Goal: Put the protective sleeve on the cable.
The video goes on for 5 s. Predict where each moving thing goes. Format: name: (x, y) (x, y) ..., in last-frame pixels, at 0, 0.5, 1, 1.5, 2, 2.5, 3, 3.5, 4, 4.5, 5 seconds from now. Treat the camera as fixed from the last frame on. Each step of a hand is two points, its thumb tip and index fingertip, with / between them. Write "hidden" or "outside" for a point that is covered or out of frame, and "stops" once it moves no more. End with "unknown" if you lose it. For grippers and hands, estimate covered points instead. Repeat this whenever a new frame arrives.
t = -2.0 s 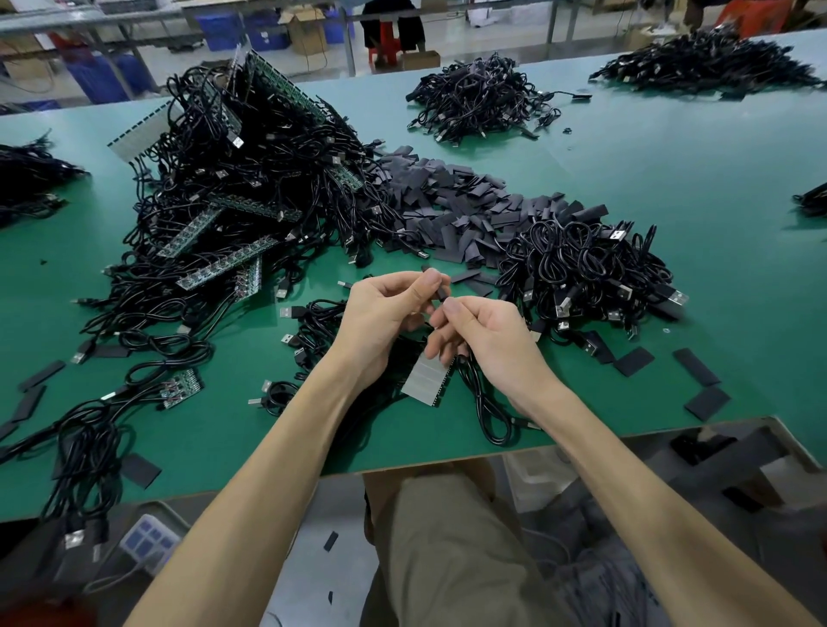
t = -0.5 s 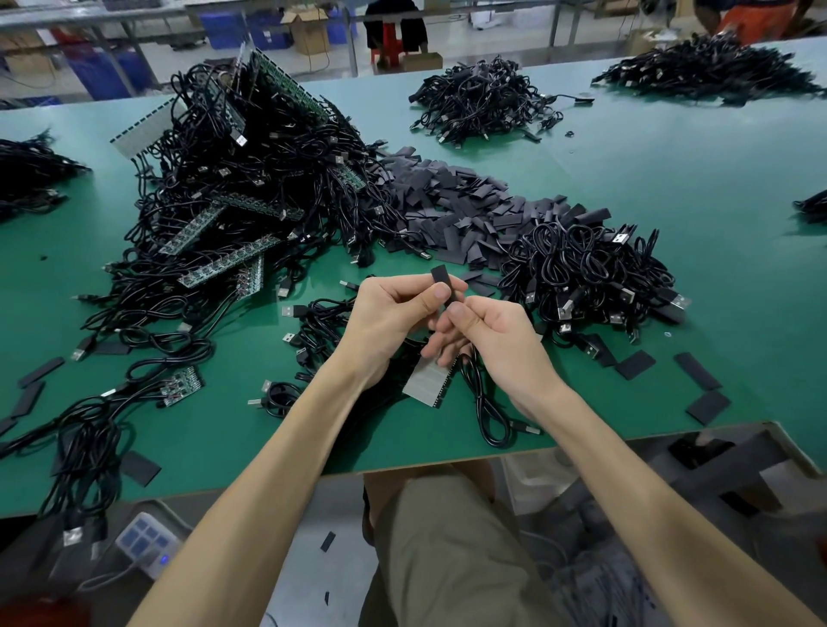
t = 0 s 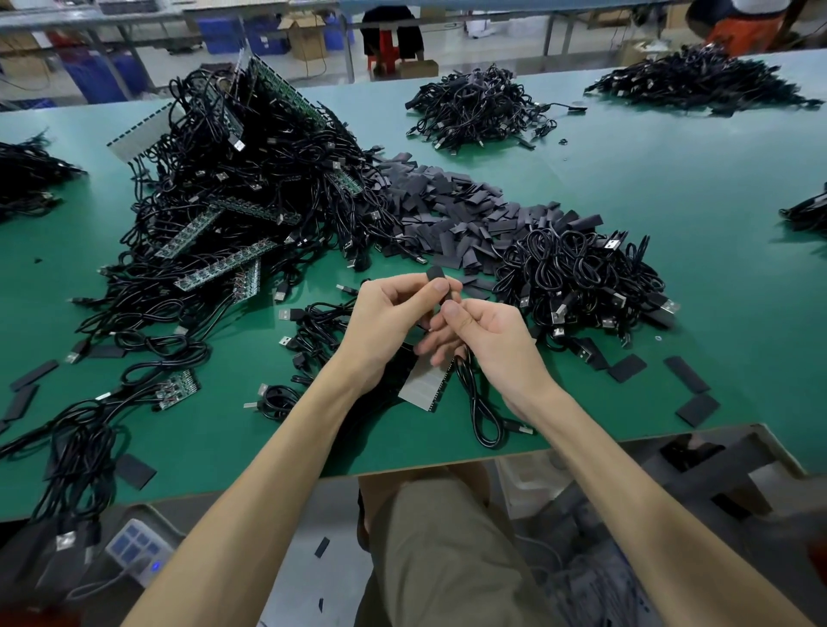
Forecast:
coiled black USB cable: (478, 398) (462, 363) (467, 304) (521, 256) hidden hidden hidden hidden hidden hidden hidden
flat black protective sleeve: (437, 277) (457, 284) hidden hidden hidden hidden hidden hidden hidden hidden hidden
coiled black USB cable: hidden hidden hidden hidden (389, 328) (519, 330) (533, 336) (540, 342) (540, 341) (539, 344) (535, 347)
left hand: (441, 284)/(454, 290) (439, 275)/(441, 284) (465, 306)/(465, 315) (487, 252)/(492, 236) (439, 290)/(434, 295) (465, 231)/(467, 238) (452, 257)/(465, 274) (436, 285)/(453, 275) (445, 300)/(456, 297) (442, 318)/(449, 320) (433, 320)/(442, 315)
right hand: (447, 305)/(436, 331) (460, 291)/(445, 300) (499, 271)/(467, 284) (465, 295)/(454, 291) (474, 293)/(469, 292) (481, 280)/(451, 300) (457, 295)/(451, 300) (459, 300)/(458, 306) (461, 295)/(463, 295) (449, 306)/(456, 307) (441, 311)/(448, 313)

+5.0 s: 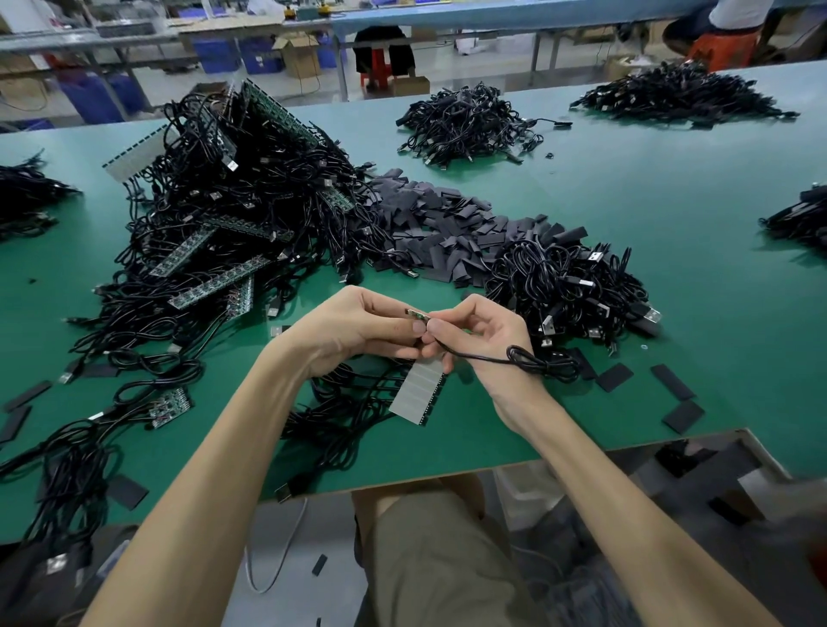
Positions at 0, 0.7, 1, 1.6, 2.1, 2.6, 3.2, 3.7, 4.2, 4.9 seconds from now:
coiled black USB cable: (522, 358) (518, 374) (514, 378) (506, 383) (508, 381) (527, 357) (524, 348) stops
flat black protective sleeve: hidden (407, 318) (402, 325) (398, 327) (401, 339) (413, 333) (412, 338) (406, 334) (417, 337) (415, 336)
left hand: (423, 333)/(432, 328) (398, 332)/(408, 312) (392, 337)/(403, 319) (389, 334)/(400, 320) (384, 336)/(405, 330) (403, 331)/(415, 326) (406, 332)/(419, 331) (400, 322)/(407, 324) (412, 342)/(418, 325) (406, 336)/(416, 325)
right hand: (431, 325)/(437, 326) (434, 329)/(440, 330) (428, 334)/(430, 333) (421, 345)/(425, 343) (418, 349)/(420, 345) (437, 322)/(439, 331) (429, 335)/(434, 339) (430, 332)/(425, 329) (436, 337)/(432, 338) (431, 341)/(427, 335)

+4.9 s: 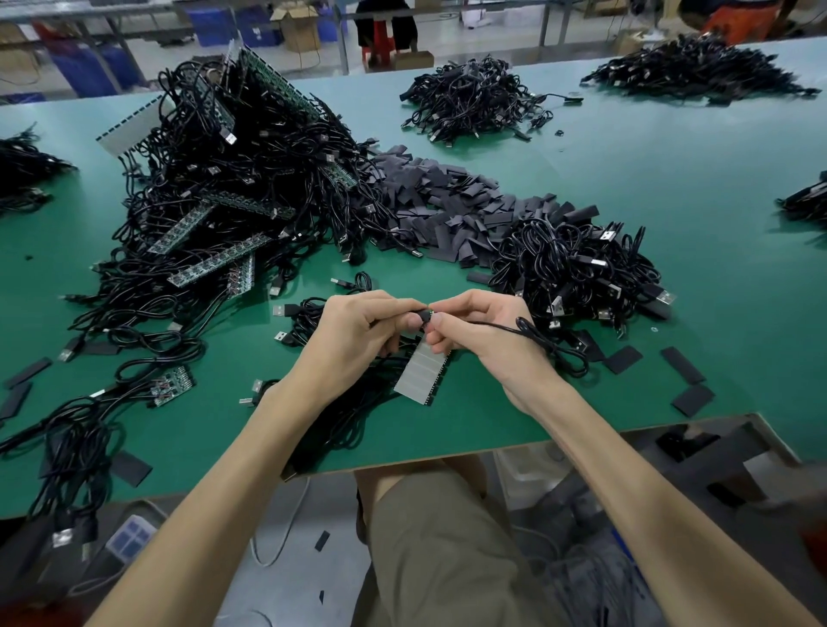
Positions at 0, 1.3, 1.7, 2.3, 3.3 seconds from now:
coiled black USB cable: (531, 331) (534, 323) (534, 322) (539, 319) (513, 312)
flat black protective sleeve: (421, 317) (412, 317) (417, 322) (403, 307) (429, 253)
left hand: (412, 317)/(422, 306) (414, 324)/(421, 301) (412, 325)/(416, 311) (403, 316)/(408, 300) (411, 243)/(411, 264)
right hand: (437, 322)/(433, 317) (434, 320)/(440, 321) (436, 324)/(440, 323) (446, 310)/(444, 312) (414, 331)/(418, 347)

